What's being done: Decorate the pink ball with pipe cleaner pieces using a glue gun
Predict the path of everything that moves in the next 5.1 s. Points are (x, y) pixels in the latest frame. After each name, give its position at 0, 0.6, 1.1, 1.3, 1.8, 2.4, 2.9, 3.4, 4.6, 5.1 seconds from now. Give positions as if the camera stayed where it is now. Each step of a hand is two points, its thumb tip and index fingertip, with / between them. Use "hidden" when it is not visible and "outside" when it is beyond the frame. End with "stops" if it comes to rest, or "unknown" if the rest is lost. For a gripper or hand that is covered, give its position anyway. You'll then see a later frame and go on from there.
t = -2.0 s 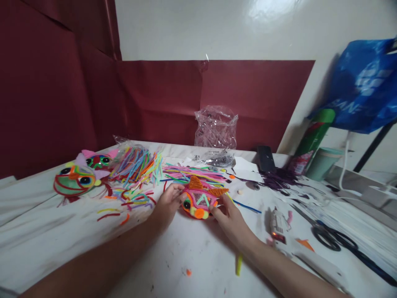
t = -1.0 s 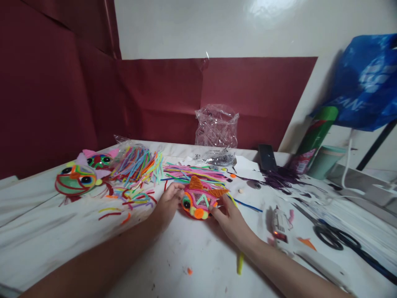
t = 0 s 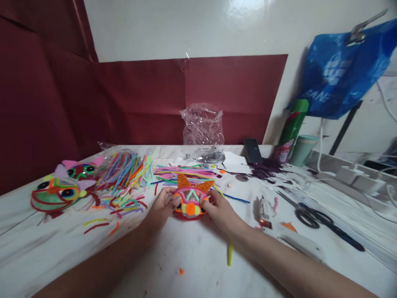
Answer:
pink ball decorated as an animal face with orange ears: (191, 201) (190, 201) (188, 199) (184, 200) (181, 200) (181, 200) (183, 202) (184, 204) stops
white hot glue gun: (267, 220) (267, 220) (267, 220) (267, 220) (267, 220) (267, 220) (304, 222) (231, 224) (228, 223) (226, 222)
left hand: (181, 195)/(177, 194) (184, 199)/(177, 192) (183, 197)/(176, 188) (186, 203)/(175, 186) (183, 200)/(175, 185) (184, 199)/(177, 184) (183, 203)/(177, 187) (186, 207)/(179, 187) (190, 208)/(183, 191) (191, 209)/(183, 191)
right hand: (201, 201)/(204, 202) (200, 199)/(203, 200) (198, 197)/(199, 199) (196, 204)/(197, 200) (204, 190)/(204, 186) (296, 241)/(281, 224) (293, 243)/(280, 236) (231, 238)/(226, 226) (224, 236)/(218, 233) (226, 235)/(224, 245)

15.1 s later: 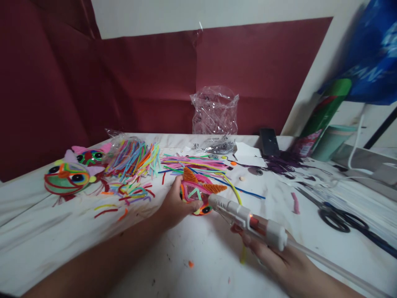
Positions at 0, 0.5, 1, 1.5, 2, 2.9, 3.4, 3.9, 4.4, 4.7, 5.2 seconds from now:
right hand: (246, 235)/(239, 237) (248, 238)/(244, 247) (247, 237)/(245, 244) (246, 237)/(241, 242) (247, 238)/(243, 247) (247, 238)/(244, 247) (247, 236)/(243, 244) (248, 234)/(243, 241) (250, 236)/(246, 247) (246, 238)/(240, 245) (249, 236)/(243, 242)

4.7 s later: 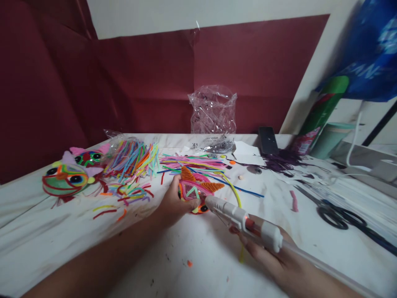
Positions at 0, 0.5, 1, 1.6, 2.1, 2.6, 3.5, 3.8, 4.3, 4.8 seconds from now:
pink ball decorated as an animal face with orange ears: (195, 194) (196, 194) (194, 194) (195, 192) (184, 184) hidden hidden (186, 188) stops
white hot glue gun: (244, 221) (249, 220) (246, 221) (262, 218) (245, 207) (259, 203) (261, 201) stops
left hand: (202, 202)/(192, 181) (203, 203)/(193, 181) (203, 201)/(192, 180) (201, 199)/(190, 181) (189, 188)/(176, 172) unknown
right hand: (243, 236)/(238, 244) (246, 235)/(241, 241) (246, 238)/(242, 246) (253, 235)/(240, 223) (250, 212)/(249, 212) (269, 207)/(265, 204) (216, 194)/(213, 198) (231, 178)/(226, 179) (223, 177)/(221, 178) (222, 176)/(222, 177)

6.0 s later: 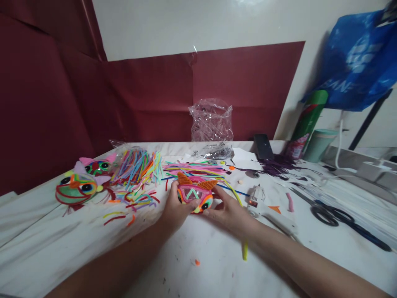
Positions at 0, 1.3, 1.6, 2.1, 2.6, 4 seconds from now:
left hand: (200, 199)/(188, 183) (195, 191)/(189, 183) (188, 186)/(186, 181) (200, 204)/(191, 184) (201, 204)/(191, 184) (203, 207)/(191, 183)
right hand: (202, 210)/(204, 192) (202, 213)/(205, 197) (205, 206)/(206, 195) (218, 188)/(224, 198) (215, 189)/(222, 198) (225, 184)/(226, 188)

